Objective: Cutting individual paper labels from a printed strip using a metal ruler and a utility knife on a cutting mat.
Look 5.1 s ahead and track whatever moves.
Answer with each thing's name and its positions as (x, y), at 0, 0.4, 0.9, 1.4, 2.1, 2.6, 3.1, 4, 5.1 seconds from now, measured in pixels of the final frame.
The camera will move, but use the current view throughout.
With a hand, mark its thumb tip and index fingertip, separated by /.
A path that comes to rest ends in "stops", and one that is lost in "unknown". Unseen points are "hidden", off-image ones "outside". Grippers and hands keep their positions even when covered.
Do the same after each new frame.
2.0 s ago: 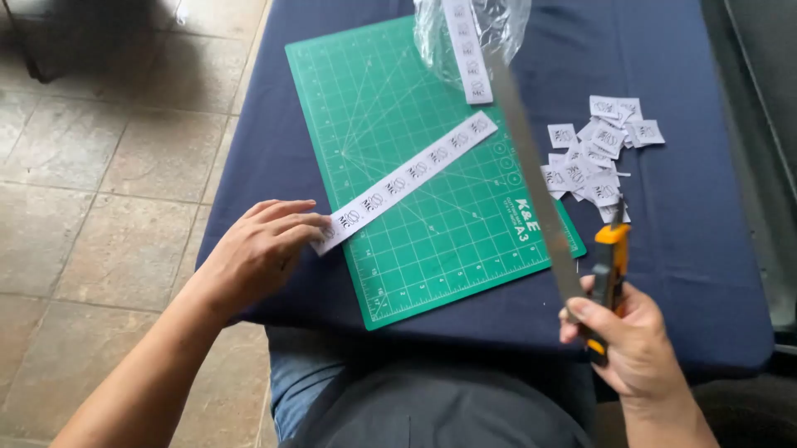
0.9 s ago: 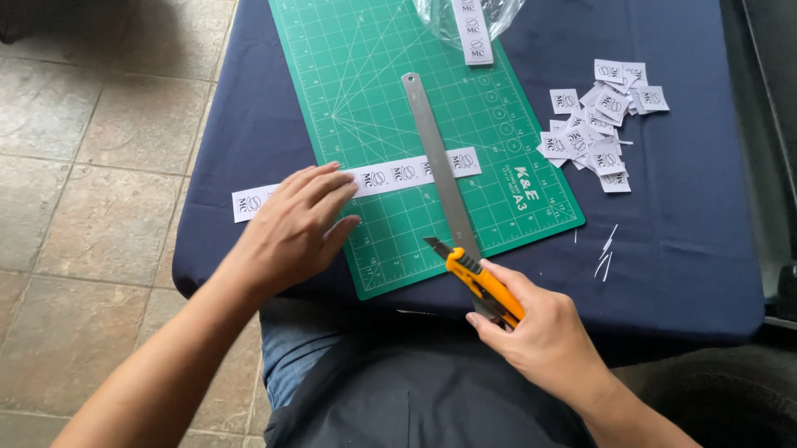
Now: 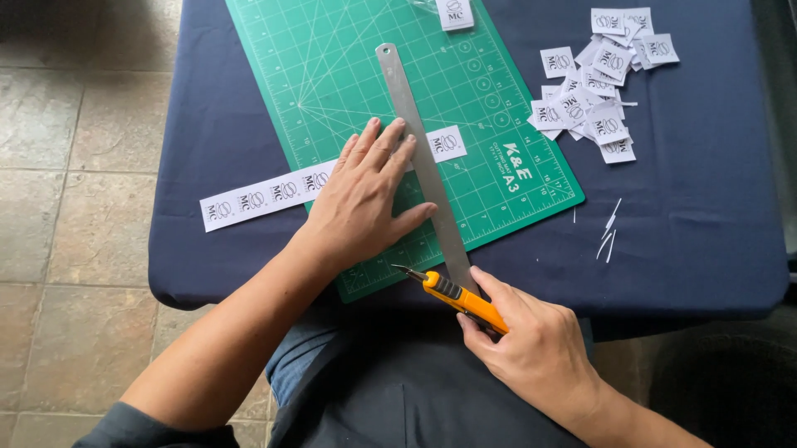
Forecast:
metal ruler: (425, 164) (450, 153) (458, 150) (458, 148) (457, 146) (458, 148) (459, 164) stops
yellow utility knife: (463, 300) (487, 289) (490, 289) (490, 289) (488, 287) (488, 288) (509, 181) (488, 173) (641, 211)
left hand: (434, 211)/(412, 139) (463, 198)/(448, 124) (466, 197)/(441, 116) (464, 202)/(429, 89) (466, 199)/(433, 100) (466, 201)/(444, 126) (474, 201)/(444, 120) (474, 203)/(450, 150) (533, 201)/(552, 128)
right hand: (468, 315)/(478, 271) (488, 302)/(500, 266) (496, 301)/(506, 264) (496, 301)/(505, 264) (500, 304)/(509, 262) (501, 304)/(509, 262) (514, 215)/(511, 152) (504, 210)/(488, 151) (624, 250)/(649, 220)

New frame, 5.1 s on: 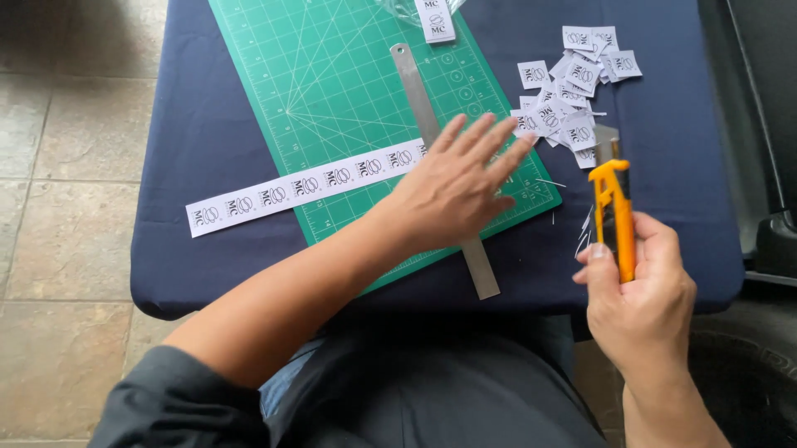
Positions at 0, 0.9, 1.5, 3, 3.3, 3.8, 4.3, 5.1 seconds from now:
metal ruler: (443, 172) (412, 174) (413, 170) (413, 171) (414, 178) (415, 180) stops
yellow utility knife: (614, 212) (444, 289) (445, 289) (447, 285) (466, 202) (442, 182) (434, 175) (554, 208)
left hand: (516, 204)/(532, 135) (425, 221)/(400, 151) (426, 221)/(401, 150) (426, 225)/(402, 152) (429, 223)/(405, 149) (430, 224)/(403, 149) (430, 223)/(404, 148) (445, 225)/(422, 149)
right hand: (600, 247)/(621, 219) (451, 302)/(456, 266) (454, 299)/(459, 262) (452, 300)/(460, 261) (468, 233)/(469, 170) (452, 212)/(441, 154) (448, 208)/(436, 154) (554, 238)/(564, 179)

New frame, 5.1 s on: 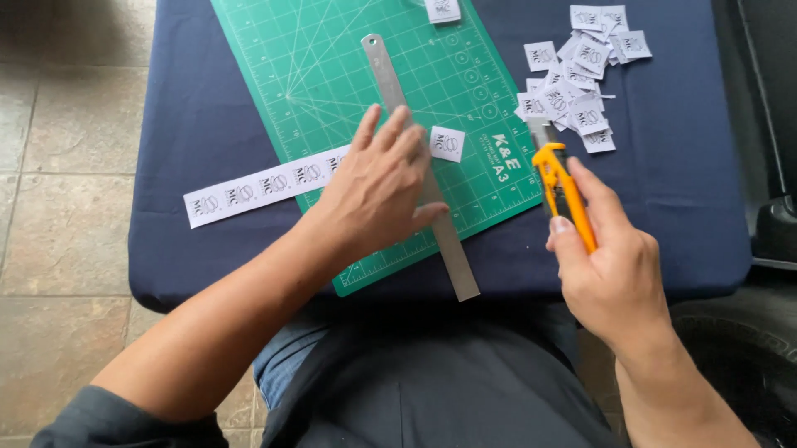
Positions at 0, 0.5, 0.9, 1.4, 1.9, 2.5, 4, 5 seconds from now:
metal ruler: (422, 169) (422, 171) (416, 164) (406, 167) (410, 160) (411, 159) (413, 166) (412, 166)
yellow utility knife: (563, 193) (528, 256) (449, 286) (442, 294) (447, 292) (445, 292) (479, 225) (430, 156)
printed paper label strip: (305, 177) (310, 175) (314, 173) (332, 163) (334, 162) (335, 161) (335, 162) (316, 166)
square white paper label: (446, 144) (503, 127) stops
left hand: (450, 211)/(426, 134) (441, 179)/(435, 115) (398, 242)/(371, 160) (414, 211)/(390, 145) (424, 207)/(396, 139) (422, 207)/(397, 136) (423, 208)/(395, 145) (426, 209)/(395, 145)
right hand: (563, 224)/(574, 163) (524, 279)/(541, 245) (451, 292)/(464, 263) (454, 300)/(458, 264) (460, 296)/(463, 256) (463, 297)/(462, 257) (475, 251)/(478, 225) (447, 186)/(428, 135)

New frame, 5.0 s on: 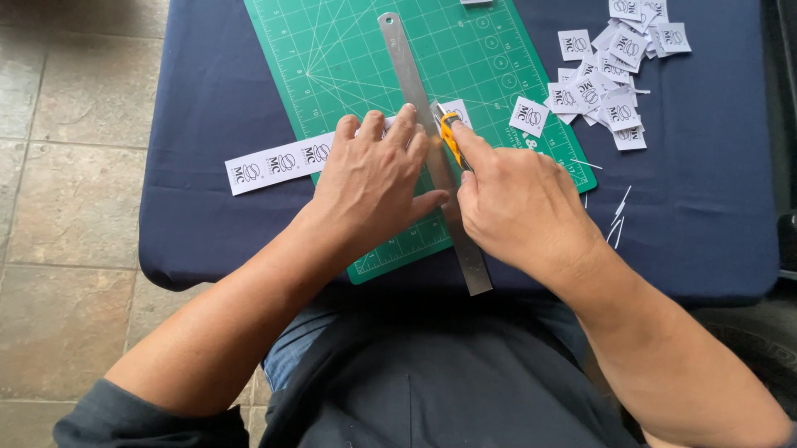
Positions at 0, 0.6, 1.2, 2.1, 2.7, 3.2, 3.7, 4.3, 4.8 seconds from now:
yellow utility knife: (456, 144) (517, 186) (545, 242) (466, 285) stops
printed paper label strip: (336, 149) (330, 154) (331, 151) (361, 136) stops
left hand: (446, 200)/(419, 131) (452, 198)/(410, 152) (449, 194)/(448, 133) (435, 192)/(403, 115) (439, 188)/(409, 112) (437, 190)/(402, 101) (437, 191)/(403, 112) stops
right hand: (473, 177)/(455, 122) (522, 216)/(511, 151) (527, 262)/(553, 226) (469, 290)/(476, 255) (473, 294)/(478, 252) stops

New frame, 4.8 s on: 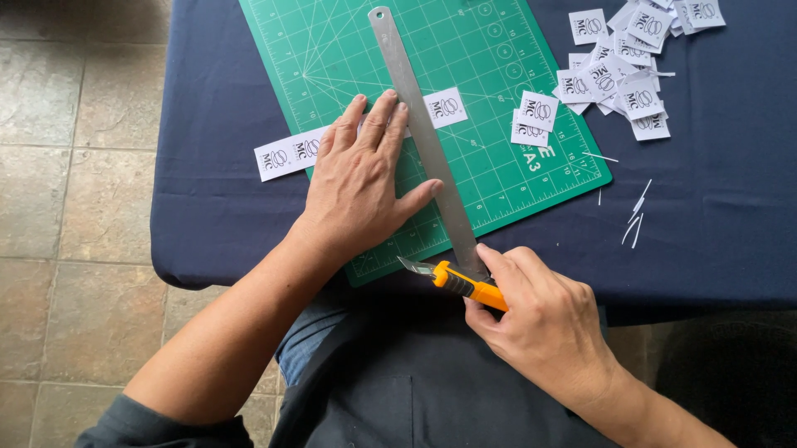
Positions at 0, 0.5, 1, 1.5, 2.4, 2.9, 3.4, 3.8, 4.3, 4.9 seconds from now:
yellow utility knife: (468, 286) (470, 287) (471, 286) (494, 203) (445, 136) (470, 174) (636, 162) (539, 246) (474, 274) (479, 275)
printed paper label strip: (360, 134) (360, 134) (360, 133) (360, 134) (353, 135) (337, 142) (342, 139) (338, 141) (378, 128) (379, 127)
square white paper label: (538, 111) (538, 111) (538, 111) (538, 111) (538, 111) (538, 111) (545, 114) (576, 125) stops
square white paper label: (529, 131) (529, 131) (529, 131) (529, 131) (529, 131) (529, 131) (568, 137) (603, 143) stops
square white paper label: hidden hidden hidden hidden hidden (455, 115) (522, 114) (555, 130) stops
left hand: (439, 185)/(403, 107) (439, 188)/(392, 91) (439, 187)/(407, 107) (445, 184)/(408, 106) (446, 187)/(414, 103) (448, 187)/(409, 106) (550, 204)/(522, 119) (433, 197)/(409, 124) (435, 195)/(401, 118) (443, 186)/(407, 112)
right hand: (479, 294)/(482, 249) (478, 293)/(481, 250) (479, 294)/(482, 249) (497, 232)/(499, 180) (462, 168)/(445, 111) (489, 207)/(468, 146) (630, 198)/(665, 124) (516, 273)/(543, 232) (471, 292)/(479, 257) (478, 288)/(487, 250)

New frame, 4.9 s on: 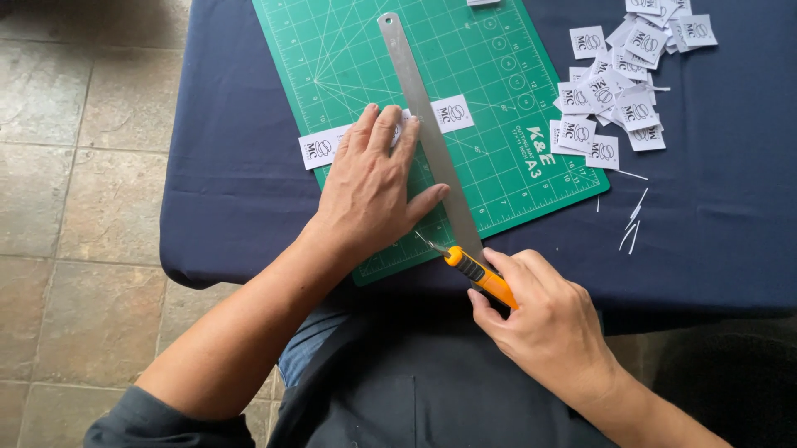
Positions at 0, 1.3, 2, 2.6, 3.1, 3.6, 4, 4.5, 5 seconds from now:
yellow utility knife: (481, 276) (479, 276) (485, 159) (455, 142) (463, 170) (570, 171) (620, 189) (483, 272) (480, 274)
printed paper label strip: (386, 132) (386, 131) (383, 133) (380, 134) (363, 140) (365, 139) (364, 138) (378, 137) (399, 133)
square white paper label: hidden hidden hidden hidden (454, 115) (454, 115) (552, 119) (539, 121) (539, 121)
left hand: (447, 190)/(414, 118) (445, 189)/(405, 111) (448, 190)/(421, 117) (450, 192)/(419, 117) (450, 191)/(419, 116) (461, 196)/(433, 105) (552, 194)/(555, 113) (424, 211)/(391, 128) (447, 199)/(420, 127)
right hand: (479, 289)/(488, 252) (476, 290)/(485, 253) (487, 192)/(487, 123) (467, 174)/(455, 116) (479, 208)/(466, 147) (569, 203)/(574, 126) (606, 221)/(629, 185) (470, 295)/(484, 260) (470, 295)/(478, 252)

